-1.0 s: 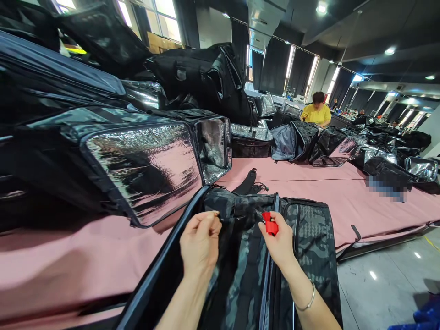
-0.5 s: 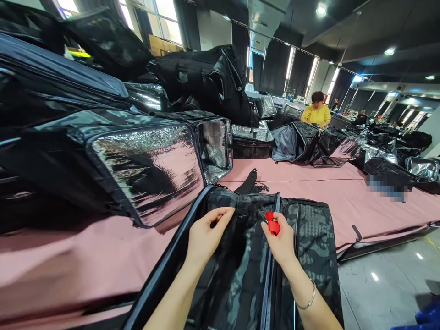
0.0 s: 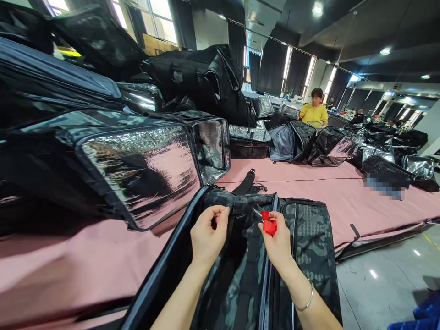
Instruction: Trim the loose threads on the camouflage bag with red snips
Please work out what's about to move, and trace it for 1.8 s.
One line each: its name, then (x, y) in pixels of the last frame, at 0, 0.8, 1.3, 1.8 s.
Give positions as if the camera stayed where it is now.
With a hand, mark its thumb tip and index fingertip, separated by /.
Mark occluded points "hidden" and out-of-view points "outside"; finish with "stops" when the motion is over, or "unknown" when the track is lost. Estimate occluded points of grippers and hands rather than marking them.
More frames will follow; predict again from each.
red thread snips: (268, 224) (251, 220) (252, 220) (257, 216)
right hand: (262, 225)/(266, 217) (260, 217)/(249, 209) (261, 217)/(248, 209) (263, 217)/(255, 211)

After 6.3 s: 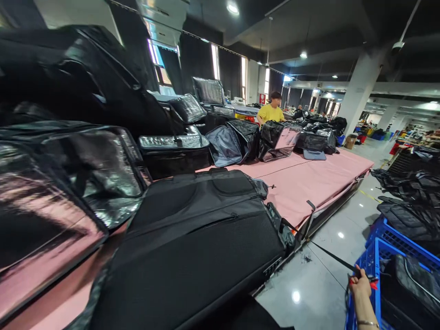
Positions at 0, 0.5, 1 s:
red thread snips: (370, 283) (353, 262) outside
camouflage bag with black back panel and strap: (196, 246) (194, 246) (195, 261)
right hand: (363, 252)/(356, 253) (340, 255)/(341, 251) outside

